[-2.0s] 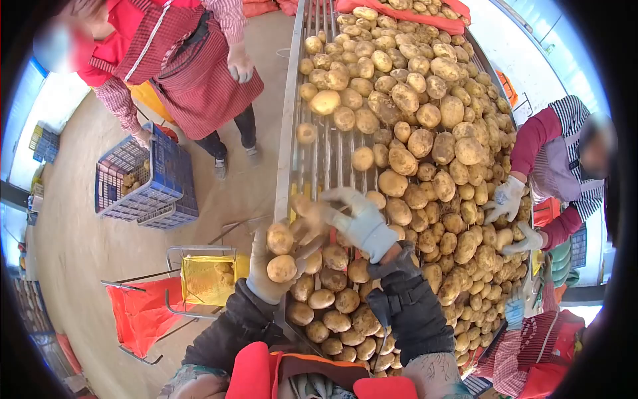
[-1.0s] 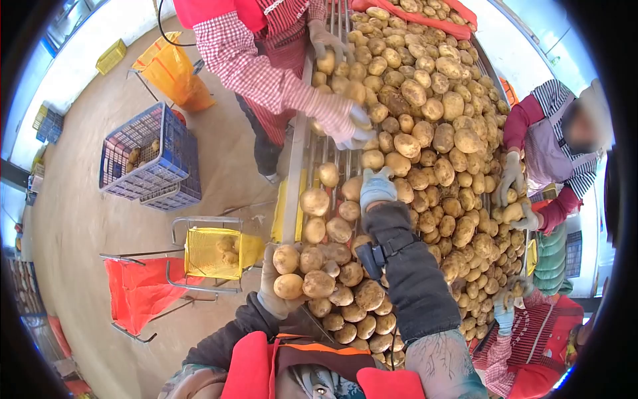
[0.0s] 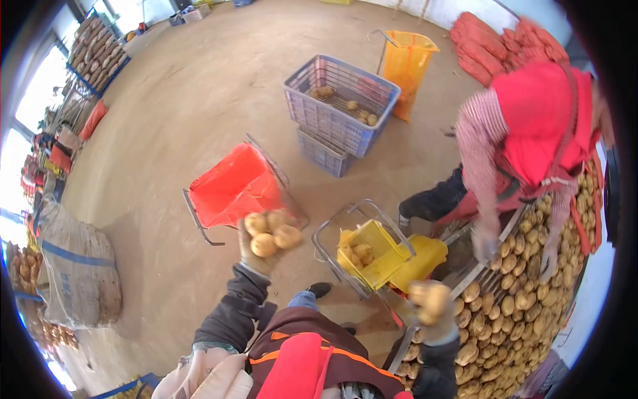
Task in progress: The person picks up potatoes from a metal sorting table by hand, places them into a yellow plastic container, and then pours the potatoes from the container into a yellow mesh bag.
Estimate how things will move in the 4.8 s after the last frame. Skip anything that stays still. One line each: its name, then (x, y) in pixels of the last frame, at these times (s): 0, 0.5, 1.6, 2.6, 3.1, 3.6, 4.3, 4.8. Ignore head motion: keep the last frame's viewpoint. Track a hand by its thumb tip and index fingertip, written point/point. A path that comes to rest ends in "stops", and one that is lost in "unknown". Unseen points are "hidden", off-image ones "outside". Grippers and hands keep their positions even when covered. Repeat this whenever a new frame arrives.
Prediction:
pair of potatoes: (429, 300) (218, 171) hidden hidden hidden hidden hidden hidden
handful of potatoes: hidden hidden hidden hidden hidden hidden (461, 340) (294, 253)
left hand: (241, 219)/(271, 212) (200, 205)/(217, 204) (448, 368)/(462, 364) (479, 358)/(486, 350) (490, 327)/(491, 324) (487, 329)/(488, 327) (455, 331)/(460, 332) (265, 238)/(310, 238)
right hand: (437, 302)/(428, 298) (237, 175)/(237, 178) (463, 383)/(467, 384) (492, 354)/(494, 351) (500, 360)/(503, 356) (476, 359)/(480, 359) (468, 348)/(475, 336) (318, 274)/(339, 246)

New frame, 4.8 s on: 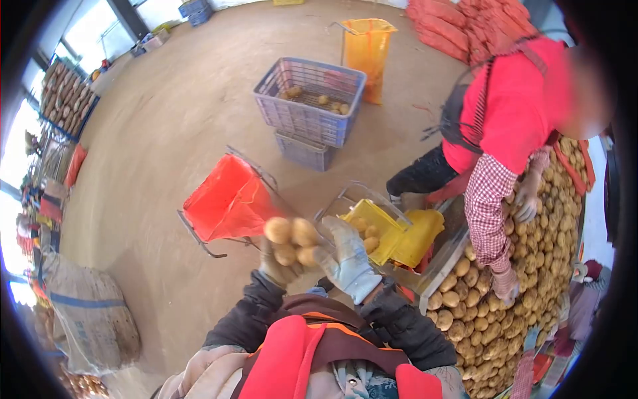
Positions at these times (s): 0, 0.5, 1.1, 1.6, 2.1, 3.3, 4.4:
handful of potatoes: (292, 240) (208, 198) hidden hidden hidden hidden hidden
small potato: hidden hidden hidden hidden (501, 252) (477, 249) (228, 186)
left hand: (263, 231)/(305, 224) (209, 193)/(212, 194) (459, 302)/(472, 290) (441, 330)/(454, 326) (471, 305)/(469, 298) (464, 266)/(466, 263) (222, 164)/(233, 171)
right hand: (317, 253)/(331, 223) (398, 275)/(407, 264) (480, 352)/(482, 352) (482, 304)/(489, 302) (482, 301)/(489, 300) (499, 322)/(497, 314) (412, 313)/(421, 303)

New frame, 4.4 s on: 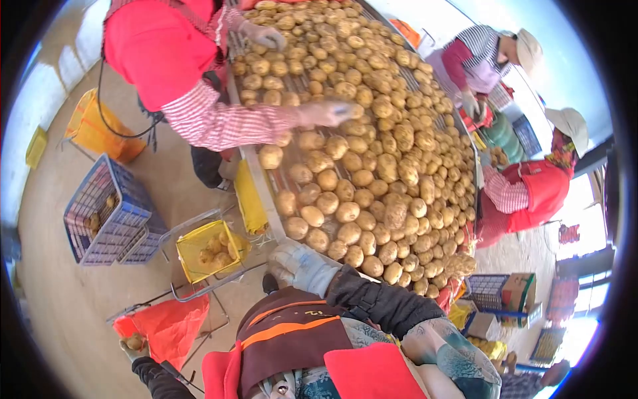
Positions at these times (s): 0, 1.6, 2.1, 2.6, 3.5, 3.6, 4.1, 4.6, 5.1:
large oblong potato: (459, 265) (508, 248) (503, 249) (456, 256) (414, 257) (411, 260) (421, 252) (434, 258) (471, 259)
left hand: (117, 336)/(126, 329) (468, 230)/(470, 240) (465, 240)/(461, 245) (392, 227)/(414, 244) (362, 233)/(371, 234) (352, 232)/(375, 243) (368, 234)/(383, 245) (372, 234)/(395, 250) (422, 248)/(420, 240)
right hand: (279, 271)/(274, 257) (478, 243)/(471, 234) (443, 234)/(437, 220) (419, 221)/(406, 212) (374, 219)/(370, 211) (387, 220)/(383, 211) (396, 221)/(390, 220) (407, 236)/(413, 223) (438, 258)/(417, 242)

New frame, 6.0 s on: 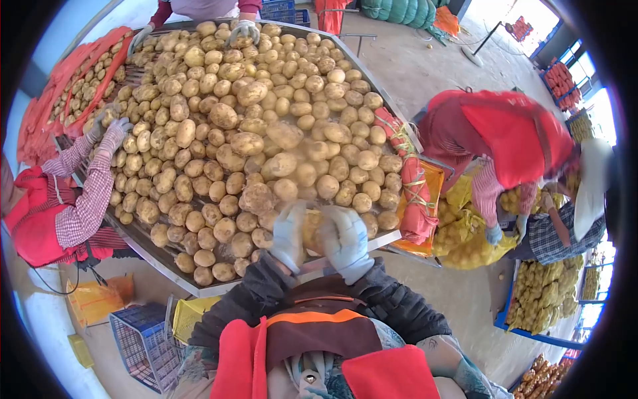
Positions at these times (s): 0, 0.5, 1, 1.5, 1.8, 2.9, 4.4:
large oblong potato: (314, 231) (242, 268) (191, 336) hidden hidden hidden hidden
large rough-skinned potato: (257, 198) (257, 198) (257, 198) (257, 198) (257, 198) (257, 198) (236, 256)
left hand: (309, 210)/(310, 200) (229, 244)/(232, 238) (176, 336)/(189, 319) (178, 342)/(175, 337) (177, 286)/(164, 277) (160, 286)/(168, 270) (186, 259)/(195, 238)
right hand: (328, 223)/(327, 206) (240, 248)/(239, 235) (172, 315)/(170, 306) (220, 237)/(219, 224) (256, 257)/(250, 239) (178, 264)/(177, 259) (178, 208)/(181, 178)

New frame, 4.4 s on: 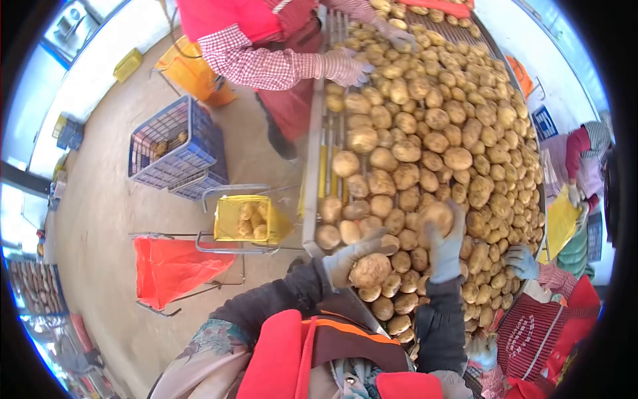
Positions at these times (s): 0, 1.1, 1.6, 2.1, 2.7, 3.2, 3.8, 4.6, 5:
large muddy potato: hidden (479, 221) (422, 204) (297, 248) hidden hidden hidden hidden hidden
large round potato: hidden hidden (465, 158) (326, 221) hidden hidden hidden hidden hidden
yellow mesh bag: (245, 218) (245, 218) (245, 218) (245, 218) (245, 218) (250, 221) (263, 217) (229, 205) (245, 200)
metal bag stand: (235, 219) (235, 219) (235, 219) (235, 219) (239, 221) (246, 224) (246, 205) (244, 185) (245, 169)
left hand: (372, 249)/(385, 235) (321, 245)/(326, 230) (412, 181)/(426, 184) (274, 219)/(307, 219) (209, 221)/(205, 216) (227, 216)/(222, 219) (235, 223)/(236, 227) (229, 219)/(233, 211) (233, 205)/(231, 218)
right hand: (422, 221)/(444, 203) (470, 223)/(491, 213) (458, 175)/(467, 157) (317, 223)/(329, 198) (261, 265)/(266, 261) (209, 271)/(218, 253) (182, 249)/(181, 252) (208, 186)/(212, 183) (244, 170)/(254, 161)

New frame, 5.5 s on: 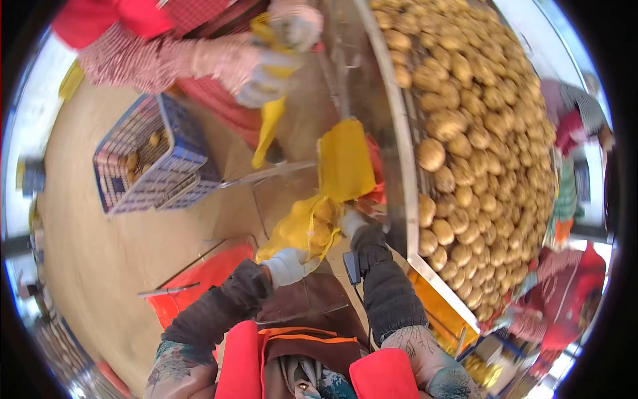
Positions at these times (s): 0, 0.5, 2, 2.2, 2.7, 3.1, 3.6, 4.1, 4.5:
yellow mesh bag: (304, 229) (339, 248) (402, 378) (404, 367) (408, 354) (408, 354) hidden hidden hidden
left hand: (319, 262)/(309, 265) (352, 290)/(334, 283) (421, 385)/(416, 383) (422, 373)/(418, 369) (434, 362)/(432, 359) (380, 376)/(376, 373) (337, 374)/(336, 371) (407, 348)/(406, 341) (481, 254)/(482, 238)
right hand: (329, 217)/(336, 213) (373, 266)/(372, 268) outside (419, 389)/(417, 388) (423, 380)/(421, 380) (408, 386)/(405, 385) (434, 366)/(437, 360) (488, 268)/(505, 254) (515, 204)/(514, 198)

